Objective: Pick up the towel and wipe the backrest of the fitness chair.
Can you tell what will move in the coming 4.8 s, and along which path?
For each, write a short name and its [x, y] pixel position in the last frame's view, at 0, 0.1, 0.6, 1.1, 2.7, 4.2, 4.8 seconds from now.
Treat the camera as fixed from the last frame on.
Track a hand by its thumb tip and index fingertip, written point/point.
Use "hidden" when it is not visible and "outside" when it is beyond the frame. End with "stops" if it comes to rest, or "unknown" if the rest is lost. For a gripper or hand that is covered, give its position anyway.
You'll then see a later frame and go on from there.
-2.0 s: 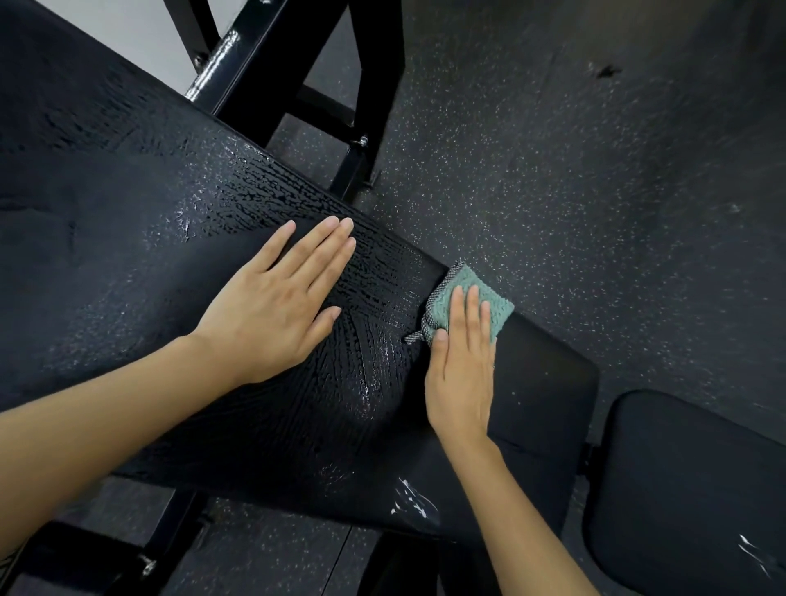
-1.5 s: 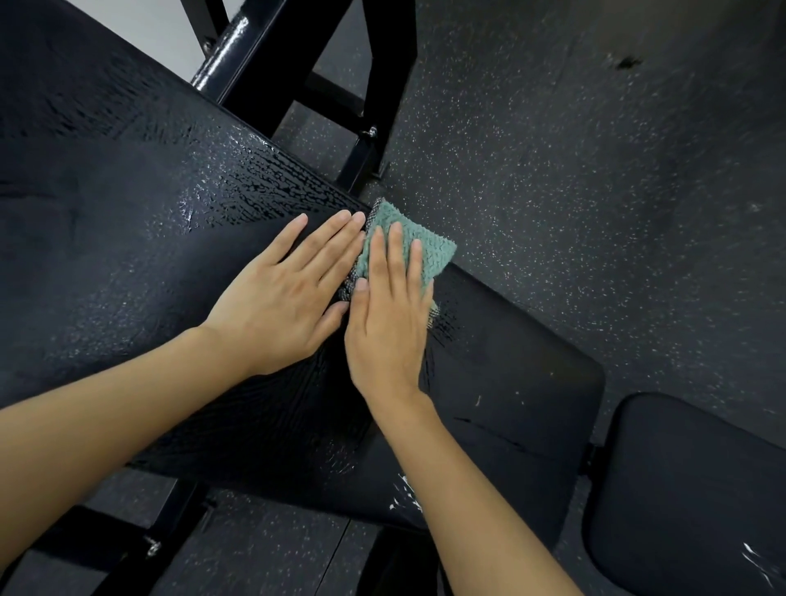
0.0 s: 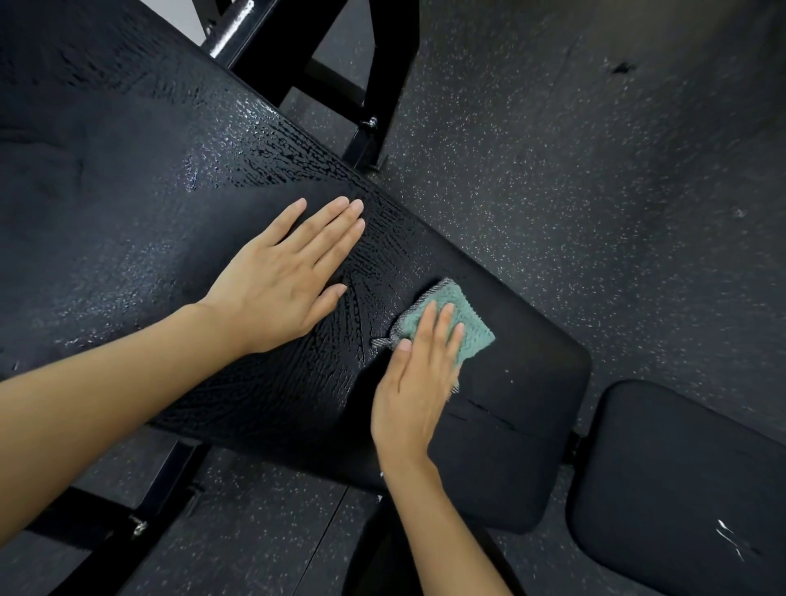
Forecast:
green cleaning towel: [442, 328] [422, 319] [461, 344] [393, 346] [316, 403] [322, 401] [407, 419]
left hand: [348, 279]/[356, 211] [348, 281]/[356, 212] [346, 287]/[354, 220] [320, 312]/[349, 253] [303, 318]/[341, 266] [304, 318]/[341, 264] [309, 316]/[343, 261]
right hand: [413, 340]/[439, 302] [387, 333]/[413, 291] [439, 366]/[459, 325] [373, 380]/[384, 331] [293, 448]/[307, 391] [288, 438]/[310, 380] [368, 443]/[397, 397]

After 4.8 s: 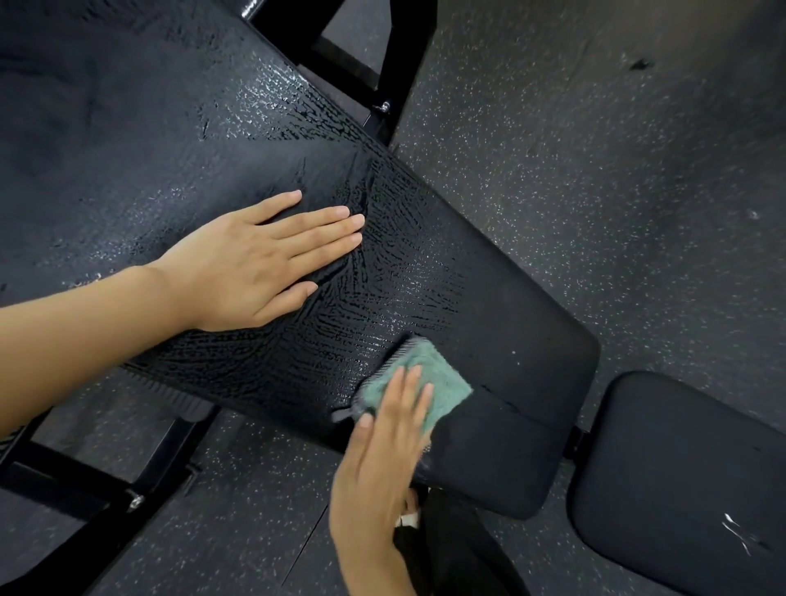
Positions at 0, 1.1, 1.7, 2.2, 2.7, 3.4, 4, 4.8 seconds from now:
green cleaning towel: [411, 390] [392, 374] [456, 255] [474, 310] [467, 280] [521, 298] [549, 318] [531, 310]
left hand: [317, 278]/[354, 224] [332, 273]/[358, 211] [344, 270]/[366, 206] [357, 272]/[373, 205] [383, 279]/[398, 214] [445, 299]/[460, 239] stops
right hand: [371, 412]/[402, 368] [367, 413]/[377, 359] [427, 276]/[450, 235] [454, 338]/[471, 292] [440, 307]/[455, 262] [494, 313]/[512, 274] [533, 340]/[547, 304] [516, 338]/[522, 296]

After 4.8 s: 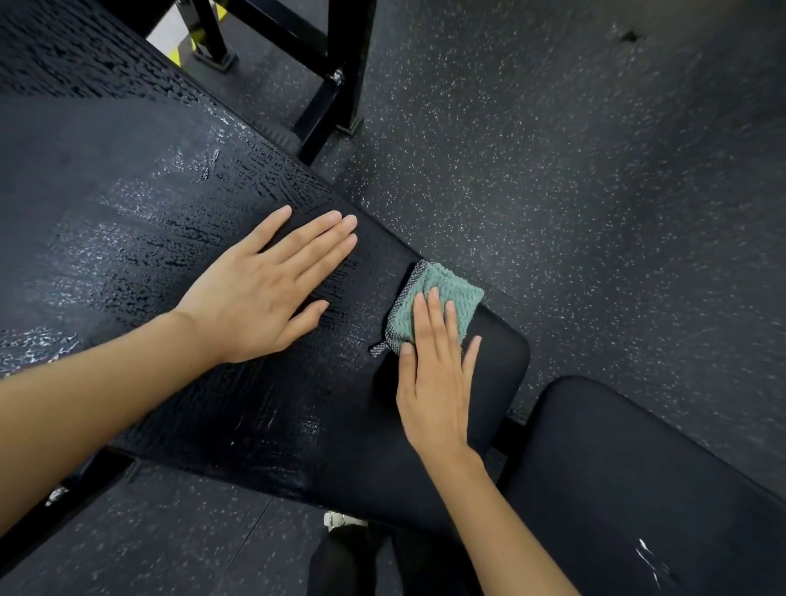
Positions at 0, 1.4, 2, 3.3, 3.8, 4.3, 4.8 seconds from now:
green cleaning towel: [432, 311] [405, 331] [375, 353] [304, 424] [259, 443] [348, 466] [332, 456]
left hand: [327, 295]/[348, 225] [331, 295]/[349, 224] [325, 300]/[344, 231] [284, 350]/[308, 281] [280, 350]/[305, 283] [282, 350]/[306, 284] [289, 353]/[309, 284]
right hand: [413, 343]/[423, 295] [367, 357]/[392, 312] [345, 374]/[370, 326] [260, 456]/[287, 399] [206, 466]/[238, 406] [311, 482]/[351, 435] [305, 487]/[328, 437]

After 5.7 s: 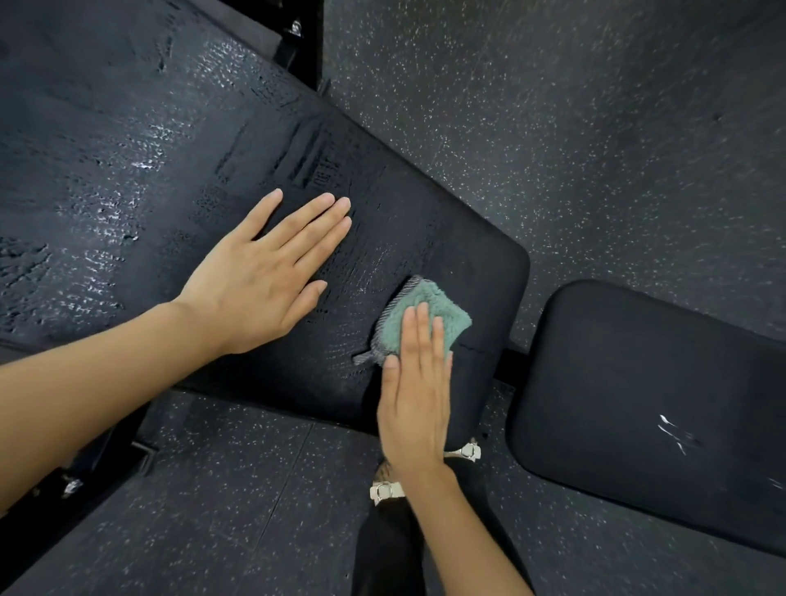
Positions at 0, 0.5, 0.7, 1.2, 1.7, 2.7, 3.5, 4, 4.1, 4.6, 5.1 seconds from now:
green cleaning towel: [419, 326] [411, 316] [412, 314] [447, 301] [458, 270] [488, 253] [480, 259] [510, 253] [503, 257] [488, 275] [475, 306]
left hand: [328, 274]/[343, 206] [345, 277]/[365, 214] [353, 277]/[375, 216] [374, 274]/[397, 216] [386, 270]/[408, 212] [396, 267]/[417, 207] [405, 265]/[422, 204] stops
right hand: [397, 354]/[415, 308] [382, 342]/[395, 296] [394, 342]/[402, 294] [412, 322]/[434, 280] [424, 291]/[450, 246] [458, 256]/[482, 221] [445, 268]/[463, 229] [491, 264]/[508, 233] [477, 270]/[495, 238] [466, 294]/[485, 255] [443, 325]/[466, 289]

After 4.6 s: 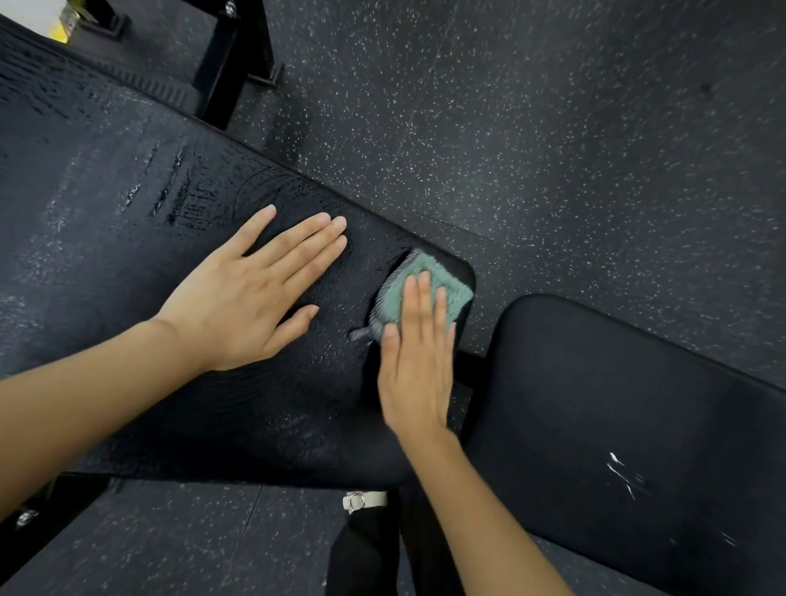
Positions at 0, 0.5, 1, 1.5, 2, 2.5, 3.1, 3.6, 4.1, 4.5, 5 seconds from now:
green cleaning towel: [420, 300] [404, 336] [448, 300] [365, 370] [427, 337] [349, 417] [322, 452] [397, 441] [370, 448] [424, 361] [373, 423]
left hand: [317, 297]/[335, 225] [317, 297]/[335, 225] [319, 296]/[337, 223] [319, 298]/[337, 225] [319, 305]/[334, 232] [310, 355]/[325, 282] [289, 407]/[306, 332] [281, 420]/[302, 346] [282, 419]/[301, 345] [288, 411]/[309, 340] [315, 395]/[335, 327]
right hand: [395, 323]/[417, 277] [367, 361]/[395, 317] [431, 323]/[449, 281] [342, 407]/[349, 353] [399, 356]/[428, 318] [340, 452]/[346, 401] [282, 491]/[307, 435] [362, 459]/[400, 414] [341, 482]/[369, 435] [404, 386]/[430, 346] [346, 462]/[365, 409]

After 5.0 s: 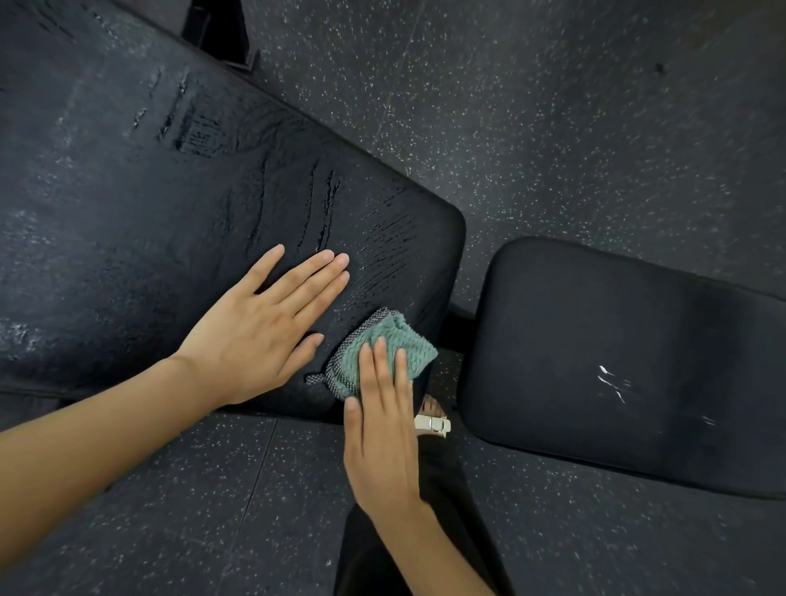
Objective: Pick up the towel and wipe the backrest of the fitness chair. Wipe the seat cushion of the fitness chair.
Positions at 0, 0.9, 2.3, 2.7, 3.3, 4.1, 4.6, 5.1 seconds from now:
green cleaning towel: [378, 356] [405, 286] [436, 240] [417, 255] [419, 250] outside outside outside
left hand: [323, 327]/[338, 264] [340, 315]/[351, 253] [373, 272]/[376, 208] [370, 262]/[370, 203] [365, 242]/[359, 189] outside outside outside
right hand: [355, 394]/[370, 345] [386, 316]/[397, 270] [413, 273]/[424, 227] [415, 287]/[399, 239] [451, 222]/[455, 217] outside unknown

